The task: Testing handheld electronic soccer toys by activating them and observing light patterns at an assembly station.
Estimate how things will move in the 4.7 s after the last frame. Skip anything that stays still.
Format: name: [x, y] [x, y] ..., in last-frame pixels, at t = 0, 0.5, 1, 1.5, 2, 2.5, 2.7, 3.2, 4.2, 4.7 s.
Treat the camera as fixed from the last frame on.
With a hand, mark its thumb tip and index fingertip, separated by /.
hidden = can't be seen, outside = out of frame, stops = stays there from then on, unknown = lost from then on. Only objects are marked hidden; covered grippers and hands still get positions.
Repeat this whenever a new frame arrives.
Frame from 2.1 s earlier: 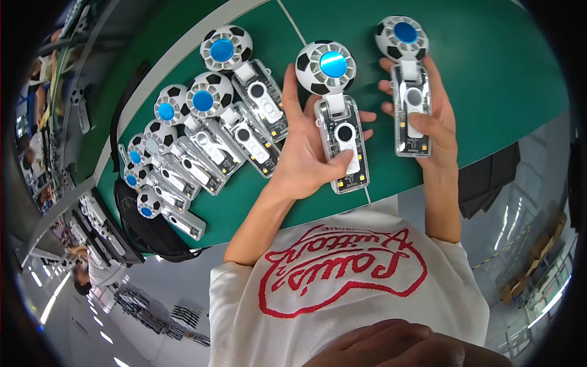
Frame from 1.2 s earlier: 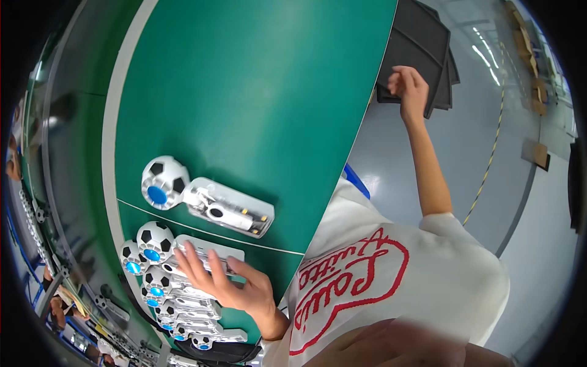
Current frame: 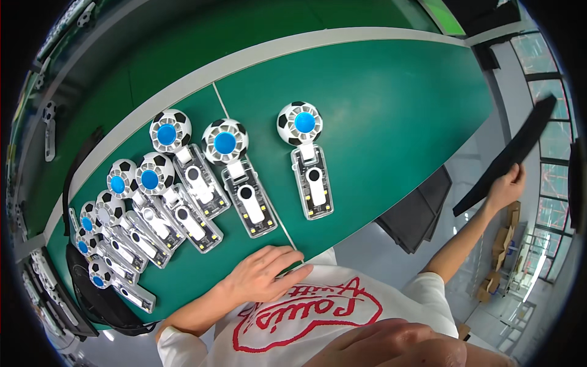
soccer-ball handheld fan: [239, 176] [239, 176] [230, 174] [304, 191] [289, 60] [299, 69] [292, 72] [265, 80] [322, 86] [322, 86]
soccer-ball handheld fan: [307, 160] [307, 160] [300, 197] [431, 141] [343, 68] [331, 68] [323, 68] [312, 58] [392, 184] [392, 184]
soccer-ball handheld fan: [190, 165] [190, 165] [190, 165] [190, 165] [190, 165] [190, 165] [190, 165] [190, 165] [214, 155] [293, 179]
soccer-ball handheld fan: [180, 204] [180, 204] [180, 204] [180, 204] [180, 204] [180, 204] [180, 204] [180, 204] [181, 202] [189, 171]
black foam tray: [506, 154] [343, 112] [369, 142] stops
left hand: [285, 276]/[306, 267] [281, 276]/[295, 264] [239, 217]/[250, 192] [296, 198]/[319, 169] [306, 64]/[294, 34] [301, 94]/[308, 46] [297, 105]/[298, 44] [254, 105]/[254, 47] [197, 242]/[208, 236] [211, 195]/[224, 173]
right hand: [516, 164]/[520, 161] [341, 177]/[328, 159] [310, 214]/[301, 213] [448, 137]/[412, 109] [347, 81]/[335, 57] [331, 81]/[316, 48] [339, 80]/[309, 49] [332, 76]/[297, 39] [219, 163]/[213, 165] [294, 187]/[259, 175]

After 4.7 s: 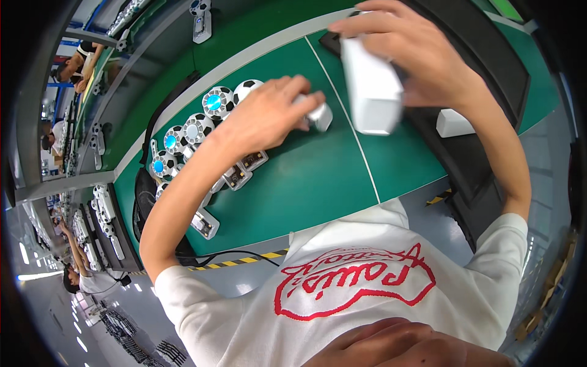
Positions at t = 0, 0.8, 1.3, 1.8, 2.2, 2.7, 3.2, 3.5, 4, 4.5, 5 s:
soccer-ball handheld fan: [390, 28] [390, 28] [390, 28] [390, 28] [390, 28] [390, 28] [376, 35] [373, 19] [378, 23] [377, 21] [372, 16]
soccer-ball handheld fan: [457, 122] [457, 122] [457, 122] [469, 131] [457, 90] [420, 18] [418, 31] [418, 35] [412, 29] [406, 22] [401, 20]
soccer-ball handheld fan: [370, 73] [455, 66] [441, 72] [436, 73] [442, 68] [434, 67] [435, 70] [433, 67] [429, 60] [425, 53] [423, 45]
soccer-ball handheld fan: [284, 103] [409, 68] [402, 71] [398, 61] stops
left hand: [302, 121]/[315, 99] [432, 55]/[424, 42] [402, 58]/[407, 49] [438, 150]/[442, 130] [428, 103]/[423, 74] [409, 31]/[394, 16] [368, 48]/[384, 23] [363, 24]/[373, 4] [381, 24]/[378, 10] [381, 43]/[377, 8] [356, 50]/[350, 13]
right hand: [374, 100]/[344, 58] [450, 79]/[441, 58] [437, 80]/[424, 58] [442, 81]/[417, 54] [436, 84]/[422, 54] [437, 83]/[416, 46] [438, 80]/[413, 46] [437, 78]/[411, 44] [434, 71]/[405, 40] [426, 60]/[397, 35] [432, 59]/[397, 22]

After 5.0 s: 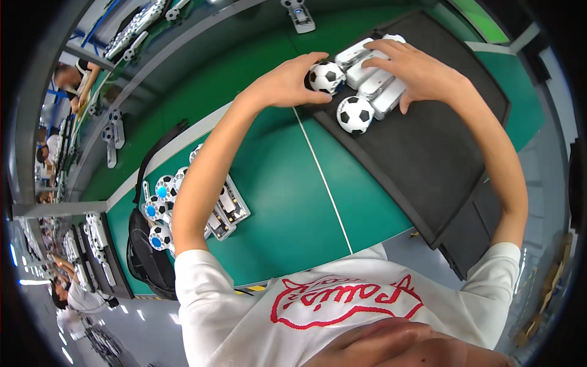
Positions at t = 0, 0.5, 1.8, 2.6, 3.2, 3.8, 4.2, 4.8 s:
soccer-ball handheld fan: [299, 14] [310, 7] [228, 127] [258, 154] [264, 146] [284, 136] [289, 134] [285, 142]
soccer-ball handheld fan: [117, 128] [117, 128] [144, 173] [177, 197] [186, 189] [205, 171] [207, 174] [208, 180]
left hand: [327, 99]/[323, 56] [155, 120]/[144, 118] [170, 186]/[178, 148] [195, 228]/[204, 167] [204, 210]/[212, 164] [218, 195]/[225, 154] [219, 198]/[227, 157] [215, 204]/[227, 164]
right hand: [408, 99]/[370, 63] [300, 6]/[317, 9] [287, 144]/[259, 106] [310, 189]/[272, 131] [297, 170]/[277, 134] [309, 166]/[284, 128] [312, 168]/[284, 125] [305, 178]/[279, 133]

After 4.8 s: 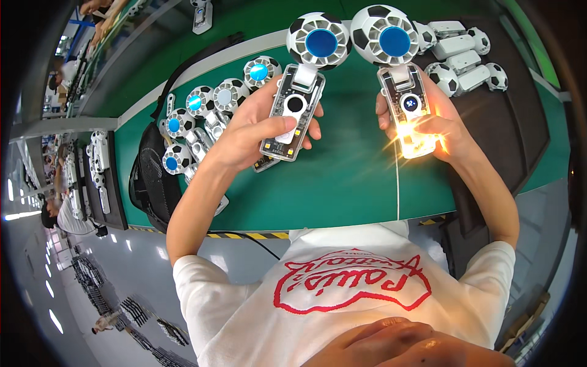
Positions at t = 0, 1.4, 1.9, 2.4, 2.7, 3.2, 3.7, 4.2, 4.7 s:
soccer-ball handheld fan: [400, 81] [464, 102] [471, 99] stops
soccer-ball handheld fan: [303, 87] [389, 79] [500, 140] [486, 109] [488, 113] [498, 108] stops
soccer-ball handheld fan: [202, 14] [202, 14] [202, 14] [202, 14] [202, 14] outside [382, 71] [379, 99] [433, 124]
left hand: [297, 121]/[311, 83] [402, 113]/[401, 83] [482, 166]/[498, 124] [397, 42]/[404, 34] [279, 6]/outside outside [391, 99]/[402, 44] [382, 128]/[406, 63] [389, 137]/[400, 72]
right hand: [416, 124]/[382, 72] [481, 104]/[486, 81] [512, 157]/[516, 111] [497, 118]/[500, 92] [498, 125]/[509, 91] [507, 163]/[518, 132] [473, 103]/[457, 52] [414, 115]/[401, 67] [472, 149]/[465, 101]

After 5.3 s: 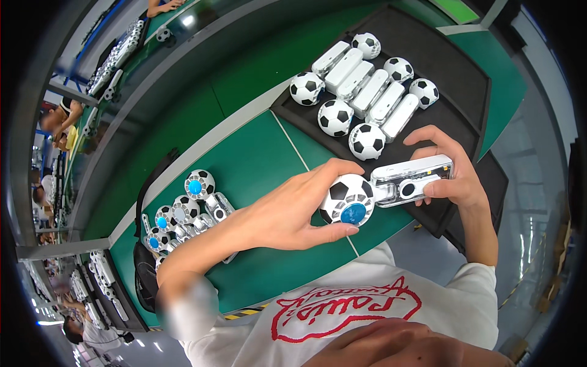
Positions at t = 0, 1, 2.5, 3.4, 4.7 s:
soccer-ball handheld fan: [385, 187] [414, 154] [397, 151] stops
left hand: [349, 231]/[357, 173] [365, 268]/[375, 223] [249, 265]/[245, 254] [220, 240]/[216, 229] unknown
right hand: [429, 191]/[408, 141] [423, 106]/[427, 139] [433, 157]/[438, 135] [241, 217]/[243, 197] [241, 221]/[244, 199]

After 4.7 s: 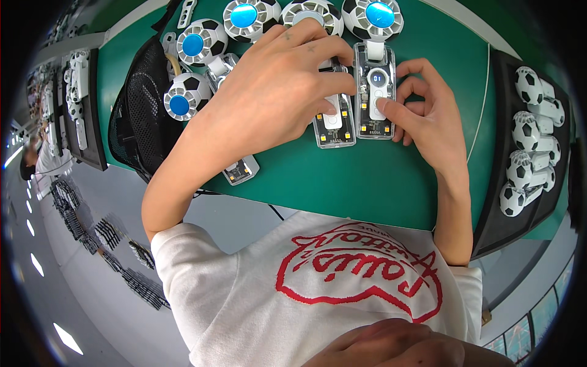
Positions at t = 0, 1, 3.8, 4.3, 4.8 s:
soccer-ball handheld fan: [374, 70] [374, 70] [374, 70] [374, 70] [391, 76]
right hand: [380, 104]/[394, 79] [380, 103]/[394, 80] [379, 103]/[394, 80] [381, 95]/[394, 81] [380, 112]/[411, 95]

